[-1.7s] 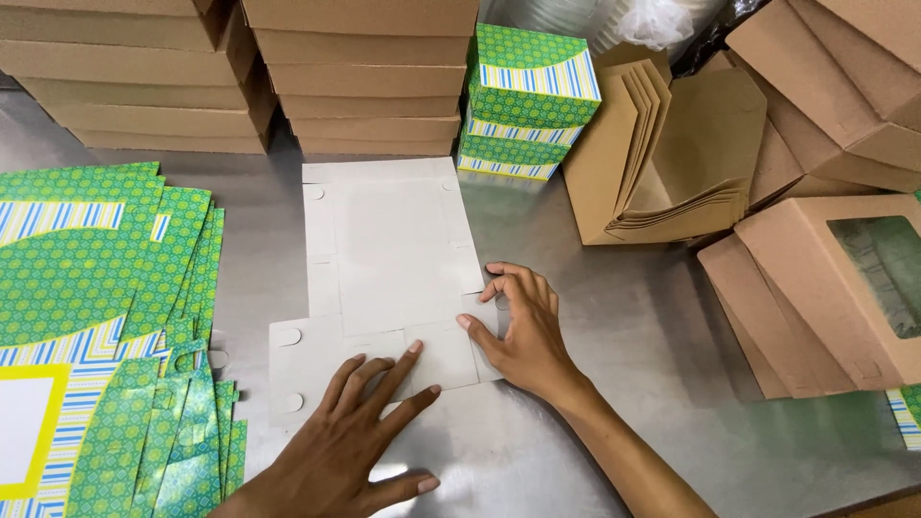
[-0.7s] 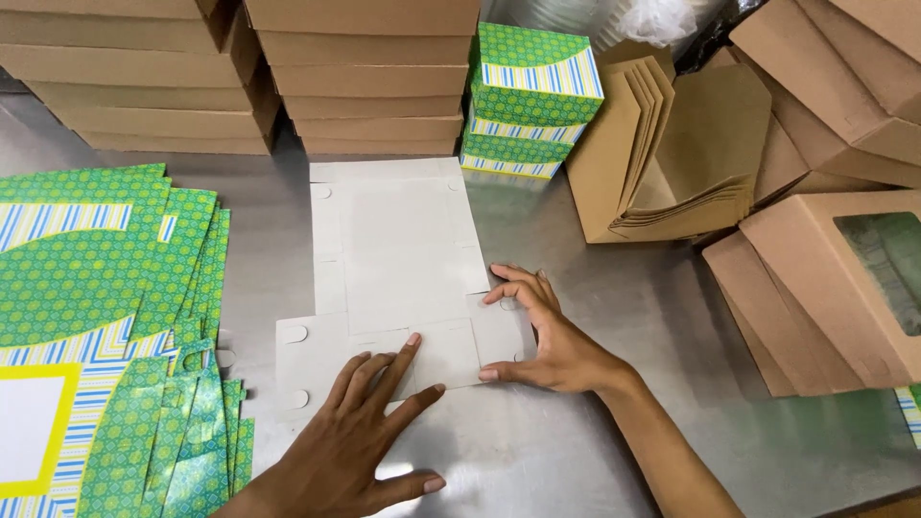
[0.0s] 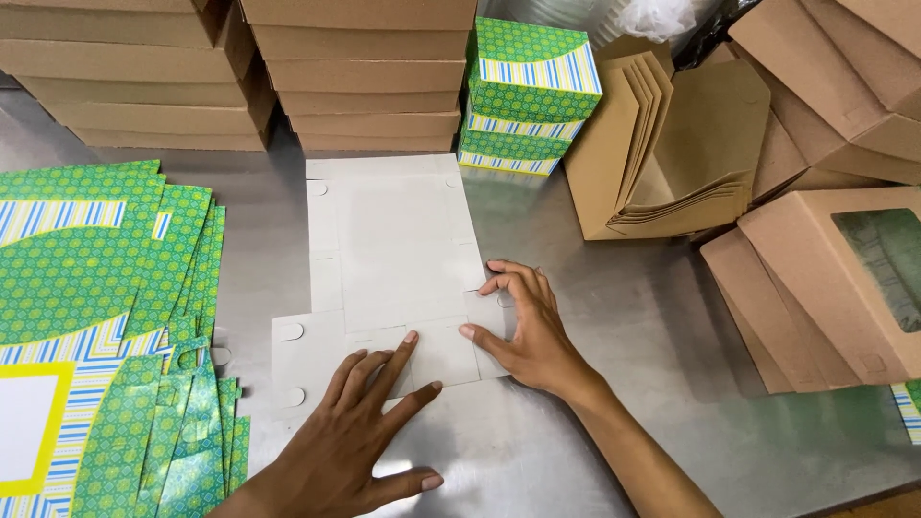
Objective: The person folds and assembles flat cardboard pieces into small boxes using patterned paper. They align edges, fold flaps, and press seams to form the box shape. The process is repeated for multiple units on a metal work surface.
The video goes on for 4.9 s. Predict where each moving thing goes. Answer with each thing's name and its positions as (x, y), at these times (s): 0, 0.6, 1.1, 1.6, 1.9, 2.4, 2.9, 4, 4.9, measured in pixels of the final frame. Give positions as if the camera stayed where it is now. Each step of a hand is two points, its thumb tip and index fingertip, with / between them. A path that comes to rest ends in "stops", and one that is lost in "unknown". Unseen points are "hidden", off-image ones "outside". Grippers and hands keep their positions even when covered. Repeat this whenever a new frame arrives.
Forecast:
left hand: (443, 481)/(440, 392) (441, 476)/(441, 391) (437, 476)/(439, 393) (369, 382)/(391, 357) (364, 387)/(341, 309) (363, 392)/(340, 303) (346, 331)/(342, 304) (366, 405)/(351, 304) (353, 346)/(364, 316)
right hand: (465, 331)/(481, 296) (467, 341)/(474, 296) (467, 361)/(470, 300) (427, 356)/(424, 347) (388, 355)/(421, 355) (389, 353)/(423, 354) (390, 353)/(422, 355) (398, 350)/(426, 355) (402, 350)/(424, 344)

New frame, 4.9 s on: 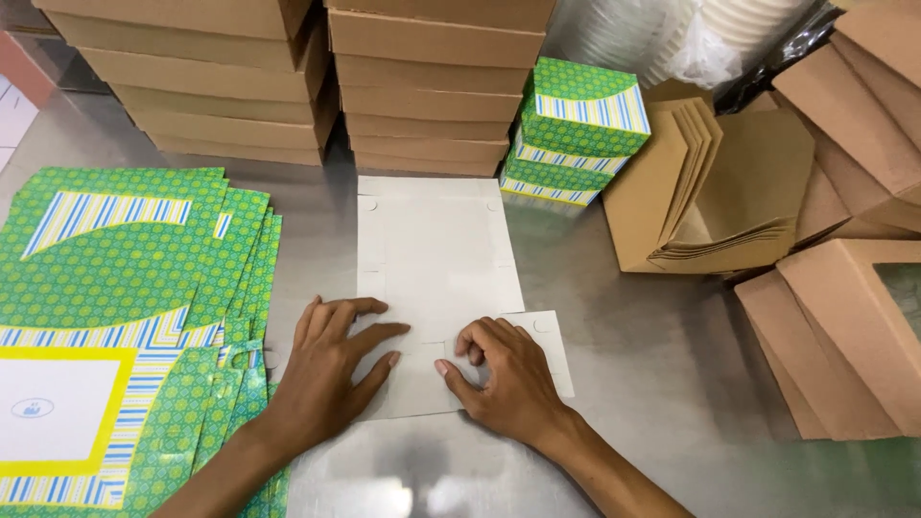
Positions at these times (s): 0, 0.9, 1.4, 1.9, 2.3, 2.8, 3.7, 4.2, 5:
green patterned box blank with white inside: (436, 301) (448, 308) (447, 310) (447, 313) (446, 314) (465, 314) (469, 333) (470, 334) (509, 321)
left hand: (394, 356)/(407, 328) (443, 470)/(423, 360) (370, 441)/(430, 349) (336, 430)/(418, 383) (370, 414)/(407, 390) (423, 451)/(441, 450) (430, 459)/(431, 355) (438, 484)/(448, 394) (491, 386)/(495, 324)
right hand: (442, 365)/(463, 360) (550, 380)/(533, 345) (579, 356)/(559, 355) (570, 360)/(565, 374) (541, 336)/(506, 341) (568, 346)/(635, 379) (626, 276)/(623, 250) (580, 292)/(575, 280) (622, 294)/(608, 265)

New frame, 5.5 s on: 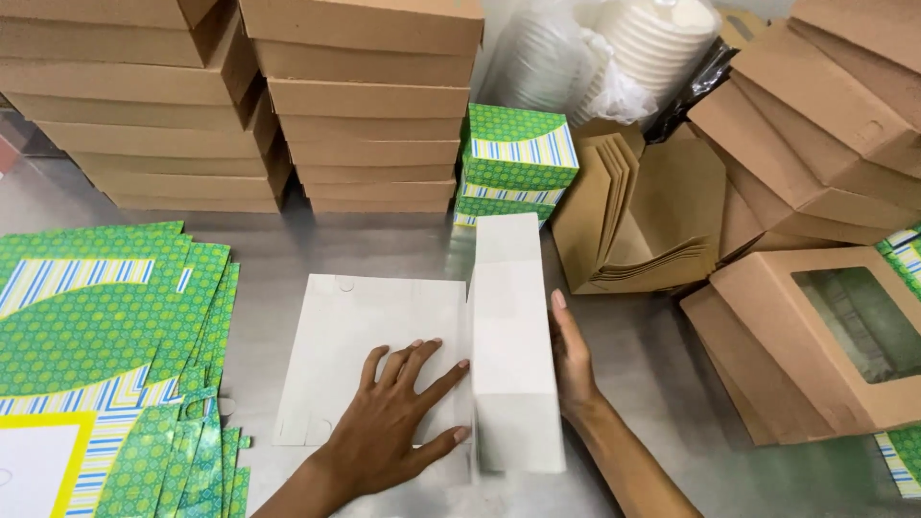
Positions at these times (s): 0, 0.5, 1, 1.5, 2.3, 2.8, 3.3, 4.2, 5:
green patterned box blank with white inside: (453, 357) (399, 366) stops
left hand: (468, 431)/(467, 365) (317, 333)/(351, 279) (445, 423)/(438, 338) (448, 430)/(449, 348) (448, 430)/(448, 347) (449, 431)/(449, 349) (449, 432)/(449, 349) (447, 432)/(449, 350) (448, 436)/(427, 335)
right hand: (555, 294)/(508, 299) (448, 385)/(437, 344) (443, 392)/(445, 318) (458, 354)/(487, 283) (466, 302)/(488, 260) (465, 341)/(484, 269) (461, 420)/(470, 282) (466, 308)/(470, 282) (460, 406)/(470, 280)

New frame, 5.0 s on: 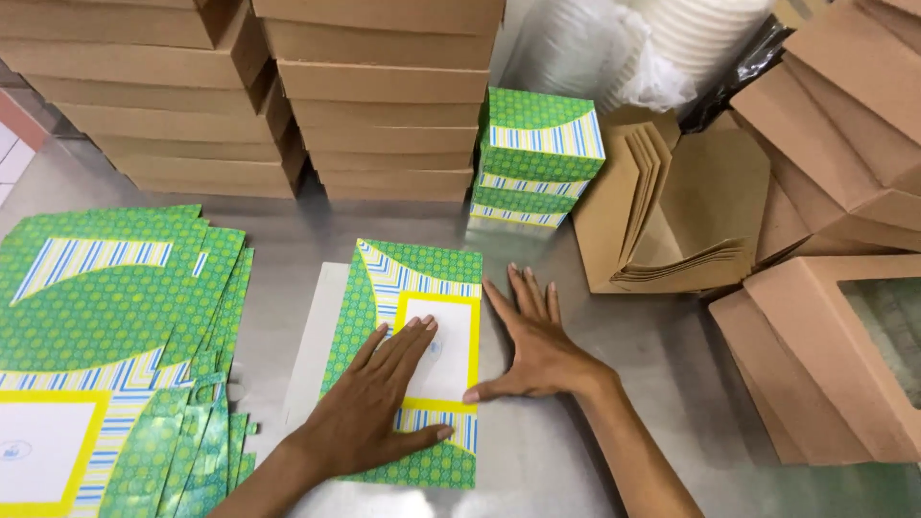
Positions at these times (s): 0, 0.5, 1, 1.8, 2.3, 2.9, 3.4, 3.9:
green patterned box blank with white inside: (400, 361) (400, 362) (396, 363) (407, 388) (405, 393) (398, 396) (403, 383) (389, 348)
left hand: (454, 435)/(436, 331) (438, 412)/(423, 310) (385, 332)/(349, 286) (323, 301)/(327, 271) (343, 300)/(329, 278) (298, 305)/(314, 275) (303, 308)/(318, 273) (301, 306)/(303, 258)
right hand: (468, 405)/(485, 275) (468, 376)/(483, 277) (464, 380)/(480, 282) (473, 401)/(468, 300) (473, 402)/(467, 300) outside/(322, 462) (348, 516)/(326, 472) (430, 397)/(406, 384)

